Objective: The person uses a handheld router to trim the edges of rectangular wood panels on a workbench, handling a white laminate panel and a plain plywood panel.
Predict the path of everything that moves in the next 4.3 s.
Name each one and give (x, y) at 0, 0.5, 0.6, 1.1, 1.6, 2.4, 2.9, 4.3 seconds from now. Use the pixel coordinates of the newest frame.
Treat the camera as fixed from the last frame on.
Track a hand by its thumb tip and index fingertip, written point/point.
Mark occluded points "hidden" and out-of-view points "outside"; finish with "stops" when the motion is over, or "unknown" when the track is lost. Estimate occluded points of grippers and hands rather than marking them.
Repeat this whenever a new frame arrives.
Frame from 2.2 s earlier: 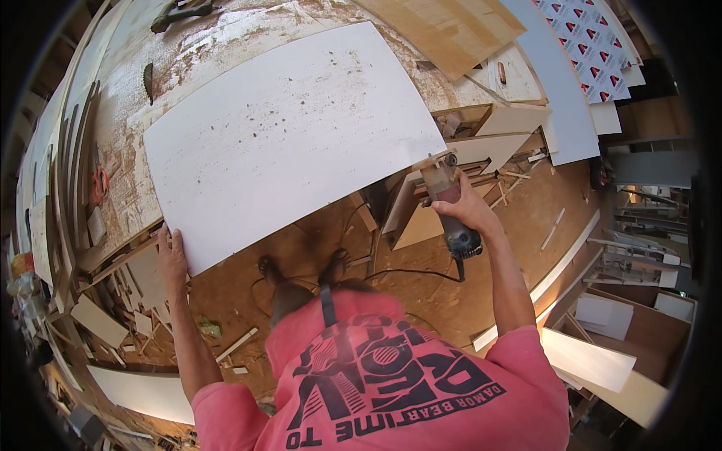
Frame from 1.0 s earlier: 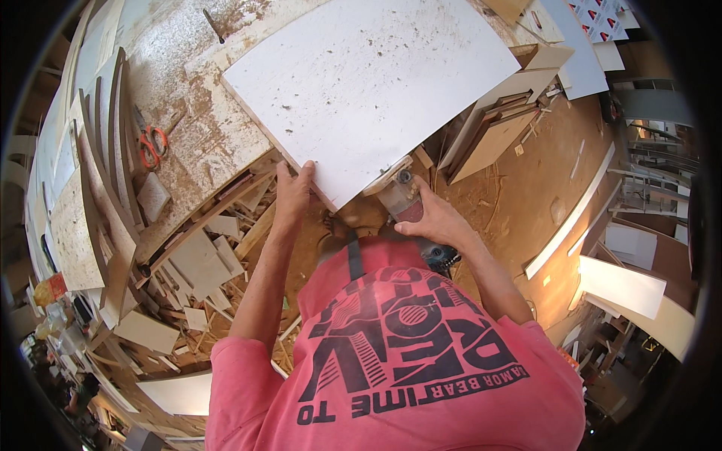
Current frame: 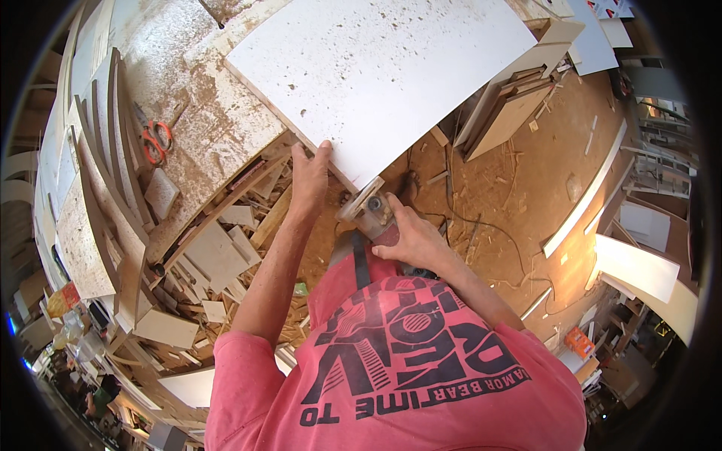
handheld trim router: (384, 229) (396, 228) (412, 221) (470, 181) (472, 148) (433, 167) (453, 168) (528, 238)
white laminate panel: (373, 68) (378, 63) (379, 57) (393, 19) outside (72, 236) (59, 215) (59, 215)
plywood panel with red corner tape: (510, 120) (510, 120) (510, 120) (510, 120) (510, 120) (510, 120) (510, 120) (539, 119)
left hand: (325, 143)/(313, 138) (327, 136)/(325, 135) (329, 130)/(326, 127) (342, 103)/(339, 93) (316, 128)/(274, 100) (106, 333)/(104, 310) (124, 333)/(129, 322) (518, 132)/(511, 127)
right hand: (379, 251)/(394, 193) (393, 251)/(401, 195) (408, 242)/(419, 188) (461, 189)/(469, 152) (467, 160)/(470, 121) (423, 183)/(434, 136) (445, 177)/(458, 140) (534, 227)/(530, 228)

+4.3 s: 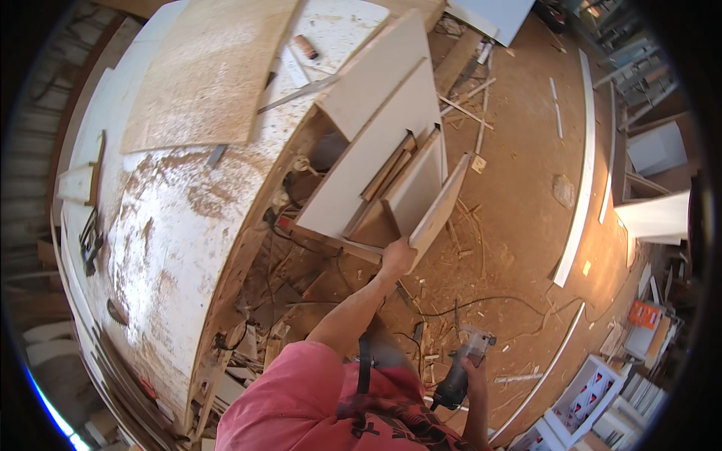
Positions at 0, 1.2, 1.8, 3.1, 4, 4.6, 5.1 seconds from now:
handheld trim router: (461, 370) (435, 377) (403, 333) (343, 306) (318, 331) (319, 325) (343, 310)
plywood panel with red corner tape: (440, 211) (160, 364) (205, 307) (193, 345) (198, 348) (196, 348) (183, 326)
left hand: (415, 251)/(407, 244) (185, 416)/(186, 395) (189, 408)/(196, 401) (240, 376)/(246, 369) (232, 391)/(235, 384) (232, 390)/(237, 384) (229, 363)/(233, 356)
right hand: (464, 359)/(471, 350) (430, 370)/(447, 354) (386, 339)/(410, 302) (359, 325)/(311, 279) (344, 338)/(292, 316) (344, 333)/(292, 312) (341, 335)/(323, 278)

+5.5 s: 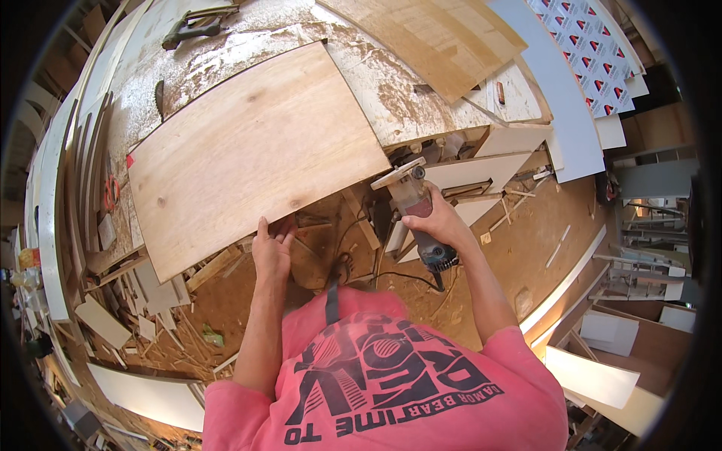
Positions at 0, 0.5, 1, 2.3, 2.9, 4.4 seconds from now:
handheld trim router: (422, 214) (420, 208) (410, 216) (358, 242) (355, 241) (292, 275)
plywood panel with red corner tape: (253, 152) (249, 155) (245, 158) (242, 162) stops
left hand: (261, 219)/(270, 214) (257, 224)/(262, 219) (259, 223)/(266, 219) (362, 269)/(370, 261) (362, 268)/(371, 256) (164, 232)/(154, 229)
right hand: (405, 221)/(425, 183) (406, 216)/(421, 178) (393, 219)/(414, 183) (336, 240)/(368, 208) (346, 226)/(350, 211) (268, 268)/(295, 242)

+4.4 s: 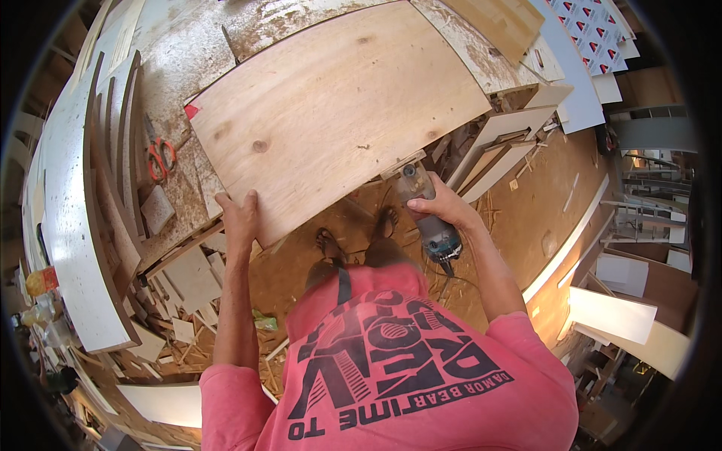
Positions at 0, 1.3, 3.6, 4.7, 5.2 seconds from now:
handheld trim router: (425, 210) (350, 269) (429, 260) (503, 223) (505, 221)
plywood panel with red corner tape: (336, 113) (338, 118) (341, 117) (390, 95) (378, 105)
left hand: (251, 192)/(230, 193) (286, 190)/(276, 186) (268, 210)/(272, 198) (353, 174)/(346, 172) (316, 183)/(308, 178)
right hand: (411, 204)/(414, 181) (333, 281)/(353, 239) (415, 256)/(427, 237) (499, 221)/(499, 197) (499, 221)/(499, 194)

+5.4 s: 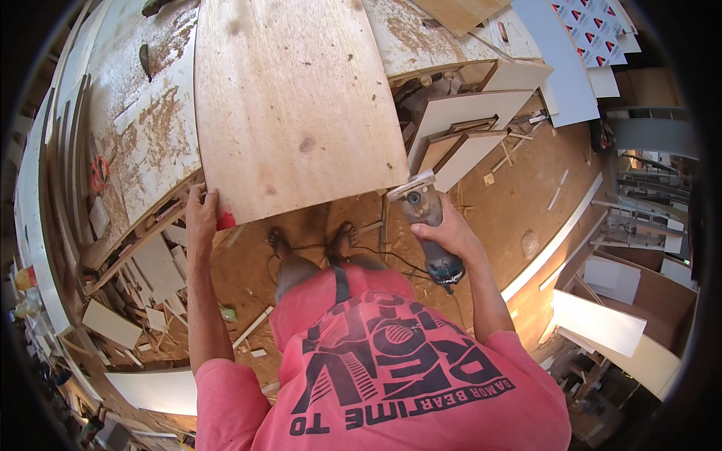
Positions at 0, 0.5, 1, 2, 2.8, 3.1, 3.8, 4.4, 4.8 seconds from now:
handheld trim router: (429, 228) (410, 236) (345, 259) (273, 279) (276, 277) (275, 275) (307, 277) (427, 252) (457, 218)
plywood panel with red corner tape: (293, 96) (300, 96) (287, 101) (282, 102) (281, 103) (281, 104) (280, 94) (318, 73) (284, 117)
left hand: (212, 189)/(215, 188) (229, 194)/(228, 194) (245, 192)/(244, 191) (254, 192)/(252, 192) (257, 194)/(253, 193) (256, 195)/(253, 193) (243, 161)/(253, 165) (284, 124)/(285, 112) (308, 205)/(295, 184)
right hand: (415, 228)/(427, 196) (396, 229)/(415, 205) (326, 257)/(358, 222) (255, 287)/(291, 249) (260, 287)/(295, 249) (259, 287)/(295, 250) (289, 277)/(318, 250) (417, 245)/(431, 227) (449, 206)/(452, 193)

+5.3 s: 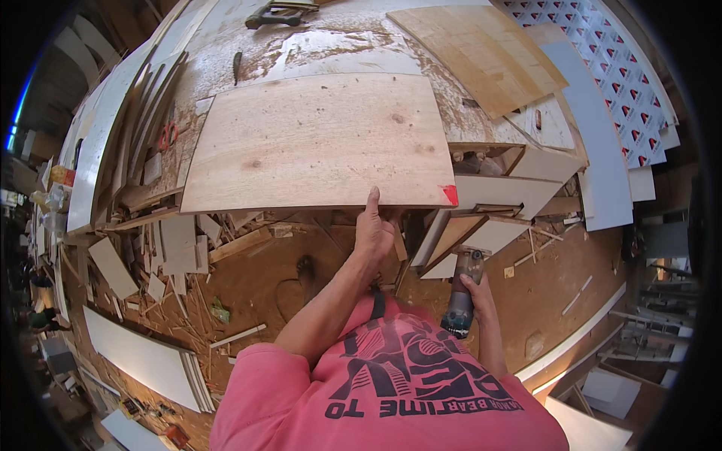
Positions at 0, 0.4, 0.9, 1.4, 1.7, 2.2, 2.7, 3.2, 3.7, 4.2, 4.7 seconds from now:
handheld trim router: (464, 291) (463, 258) (469, 241) (474, 243) (475, 237) (471, 235) (436, 241) (377, 253) (324, 261) (261, 273) (235, 272)
plywood panel with red corner tape: (322, 141) (343, 138) (332, 145) (338, 155) (332, 162) (333, 160) (332, 152) (315, 146) (304, 147) (291, 146) (283, 148)
left hand: (375, 188)/(382, 186) (371, 198)/(378, 204) (199, 202)/(194, 198) (207, 188)/(204, 189) (206, 188)/(202, 191) (206, 188)/(202, 191) (217, 183)/(216, 185) (230, 182)/(228, 179) (232, 181)/(238, 182) (241, 182)/(249, 182) (240, 183)/(244, 183)
right hand: (463, 276)/(469, 266) (456, 248)/(473, 232) (459, 231)/(476, 214) (464, 232)/(481, 218) (462, 229)/(482, 212) (459, 230)/(478, 210) (421, 235)/(448, 217) (358, 244)/(394, 224) (306, 254)/(345, 228) (245, 267)/(285, 245) (221, 273)/(259, 252)

